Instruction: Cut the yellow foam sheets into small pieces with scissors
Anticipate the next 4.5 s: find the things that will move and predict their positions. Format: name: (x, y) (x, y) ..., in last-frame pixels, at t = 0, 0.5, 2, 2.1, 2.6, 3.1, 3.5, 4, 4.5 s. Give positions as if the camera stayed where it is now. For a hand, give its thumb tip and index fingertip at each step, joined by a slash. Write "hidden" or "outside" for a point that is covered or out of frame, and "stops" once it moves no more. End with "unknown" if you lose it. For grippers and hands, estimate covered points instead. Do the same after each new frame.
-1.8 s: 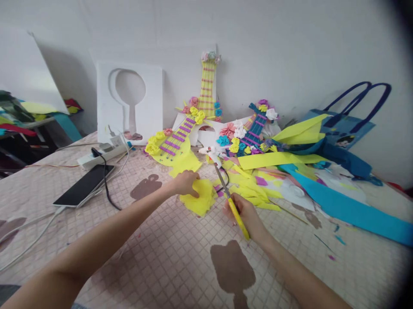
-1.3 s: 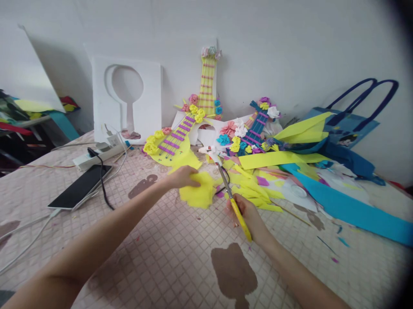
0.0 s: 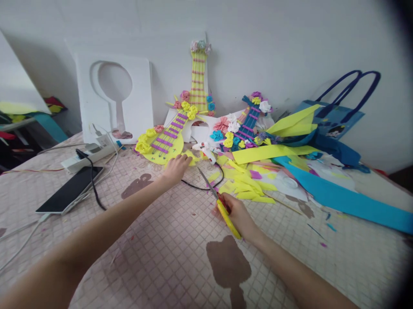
scissors with red and yellow handles: (218, 199) (216, 208) (214, 215) stops
stack of yellow foam pieces: (185, 159) (189, 170) stops
bunch of yellow foam scraps: (243, 180) (243, 180) (243, 180) (243, 180) (243, 180) (243, 180) (241, 176) (251, 184) (256, 184)
left hand: (183, 166)/(192, 163) (178, 179)/(189, 163) (208, 193)/(210, 191) (208, 193)/(211, 191) (214, 193)/(217, 190) (229, 189)/(228, 184) (226, 177)/(226, 169) (237, 187)/(238, 187) (243, 184)/(247, 185)
right hand: (212, 211)/(222, 210) (220, 215)/(222, 208) (259, 202)/(262, 203) (255, 199)/(257, 200) (247, 185)/(246, 186) (260, 183)/(260, 182) (254, 201)/(250, 196) (263, 189)/(262, 189) (255, 188)/(254, 189)

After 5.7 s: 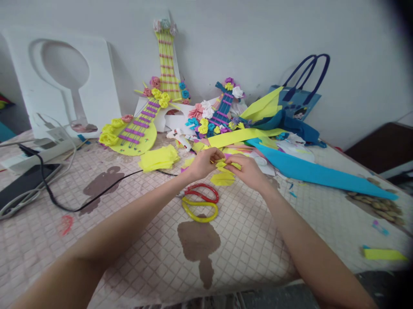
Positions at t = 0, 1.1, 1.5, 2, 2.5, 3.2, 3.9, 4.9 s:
small yellow foam strip: (223, 179) (224, 177) (220, 177) (220, 178) (219, 176) (193, 161) (191, 158) (158, 160)
bunch of yellow foam scraps: (223, 164) (220, 162) (218, 160) (214, 163) stops
left hand: (222, 166)/(222, 159) (217, 172)/(221, 175) (214, 165)/(214, 164) (212, 168)/(211, 168) (218, 180)/(219, 174) (199, 155)/(198, 156) (191, 162)/(190, 159) (161, 159)/(159, 162)
right hand: (226, 165)/(224, 166) (228, 173)/(229, 174) (227, 175)/(226, 176) (226, 179)/(223, 177) (221, 181)/(218, 176) (228, 170)/(225, 170) (209, 179)/(206, 183) (196, 206)/(200, 196)

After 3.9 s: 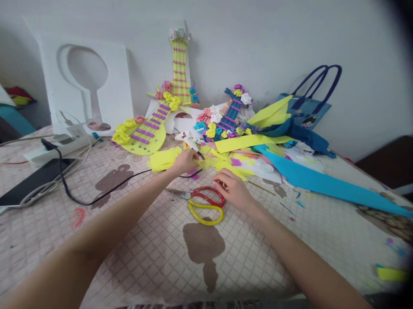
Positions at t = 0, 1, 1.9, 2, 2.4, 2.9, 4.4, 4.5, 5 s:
scissors with red and yellow handles: (192, 197) (191, 198) (212, 170) (213, 170) (211, 170) (210, 170) (211, 170) (210, 170) (206, 173)
small yellow foam strip: (197, 160) (166, 161) (193, 187) (193, 187) (192, 188) (193, 190) (192, 192) (193, 197) (187, 188)
left hand: (198, 165)/(197, 161) (171, 160)/(168, 163) (184, 176)/(186, 183) (184, 175)/(187, 182) (191, 187)/(187, 189) (194, 190)/(191, 193) (194, 194)/(192, 196) (194, 197)/(191, 200) (192, 190)/(188, 191)
right hand: (216, 183)/(213, 186) (201, 208)/(206, 199) (200, 185)/(208, 182) (200, 186)/(208, 182) (200, 187)/(207, 182) (200, 187)/(205, 182) (200, 184)/(206, 183) (199, 186)/(205, 184) (197, 190)/(204, 185)

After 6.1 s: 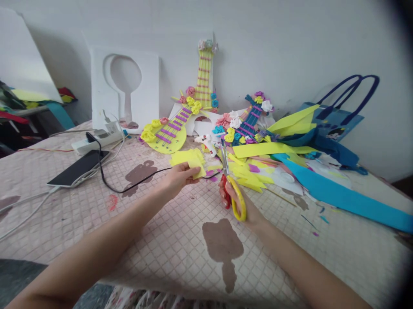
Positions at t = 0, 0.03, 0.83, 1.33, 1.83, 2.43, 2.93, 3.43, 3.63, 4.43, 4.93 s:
scissors with red and yellow handles: (227, 176) (227, 176) (215, 185) (215, 185) (216, 185) (216, 185) (215, 184) (214, 185) (214, 185) (220, 179) (232, 173)
small yellow foam strip: (196, 168) (196, 168) (191, 154) (192, 156) (192, 155) (192, 155) (193, 155) (193, 156) (194, 157) (197, 164) (214, 184)
left hand: (203, 170)/(201, 169) (201, 168)/(200, 168) (196, 156)/(198, 154) (197, 157)/(199, 155) (198, 157)/(199, 154) (197, 157)/(199, 154) (197, 157)/(198, 154) (197, 157)/(199, 157) (198, 158)/(200, 157) (201, 163)/(203, 162) (213, 176)/(210, 179)
right hand: (224, 183)/(222, 188) (224, 183)/(222, 188) (213, 197)/(214, 199) (213, 197)/(214, 199) (212, 196)/(215, 199) (212, 196)/(218, 201) (211, 197)/(217, 201) (212, 197)/(215, 202) (212, 196)/(215, 202) (214, 190)/(220, 197) (219, 190)/(224, 187)

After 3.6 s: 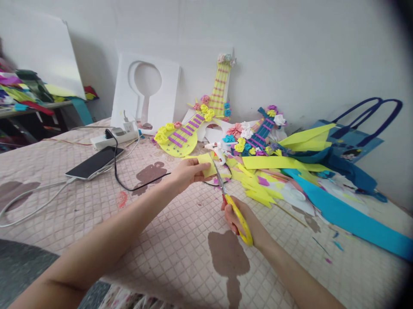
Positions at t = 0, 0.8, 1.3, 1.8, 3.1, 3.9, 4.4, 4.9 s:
scissors with red and yellow handles: (225, 194) (232, 189) (244, 184) (249, 182) (230, 194) (226, 196) stops
small yellow foam strip: (207, 164) (209, 171) (225, 193) (226, 191) (206, 161) (208, 169) stops
left hand: (211, 165)/(213, 164) (214, 170)/(215, 169) (224, 184)/(221, 187) (224, 189)/(219, 184) (203, 159)/(200, 161) (213, 170)/(209, 172) stops
right hand: (223, 205)/(224, 211) (225, 199)/(229, 207) (229, 200)/(234, 198) (235, 194)/(240, 198) (233, 202)/(225, 210) (225, 207)/(224, 213) (223, 206)/(224, 213) (221, 207)/(228, 215)

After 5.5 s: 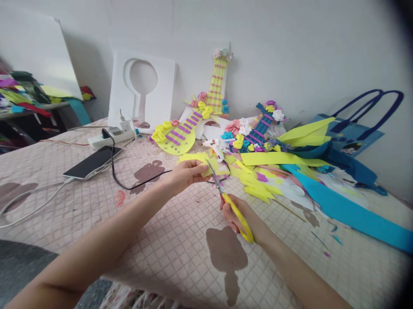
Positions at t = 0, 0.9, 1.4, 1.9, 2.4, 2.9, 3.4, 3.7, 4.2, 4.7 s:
scissors with red and yellow handles: (223, 194) (225, 193) (226, 193) (227, 192) (246, 179) (242, 180) (241, 181) (239, 181) (239, 181) (235, 181)
small yellow foam strip: (206, 168) (208, 167) (208, 167) (209, 168) (223, 190) (224, 200) (223, 196) (223, 199) (223, 193) (221, 200)
left hand: (210, 167)/(204, 169) (209, 167)/(204, 170) (208, 168)/(205, 168) (209, 168)/(204, 168) (225, 191)/(220, 185) (229, 194)/(224, 195) (226, 191)/(220, 194) (228, 194)/(223, 194) (224, 189)/(219, 193) (226, 193)/(223, 194)
right hand: (219, 205)/(225, 212) (237, 202)/(223, 213) (237, 202)/(223, 212) (234, 203)/(224, 211) (230, 193)/(235, 194) (228, 195)/(234, 193) (227, 196)/(233, 193) (227, 197)/(232, 194) (225, 197)/(232, 195) (226, 201)/(231, 196)

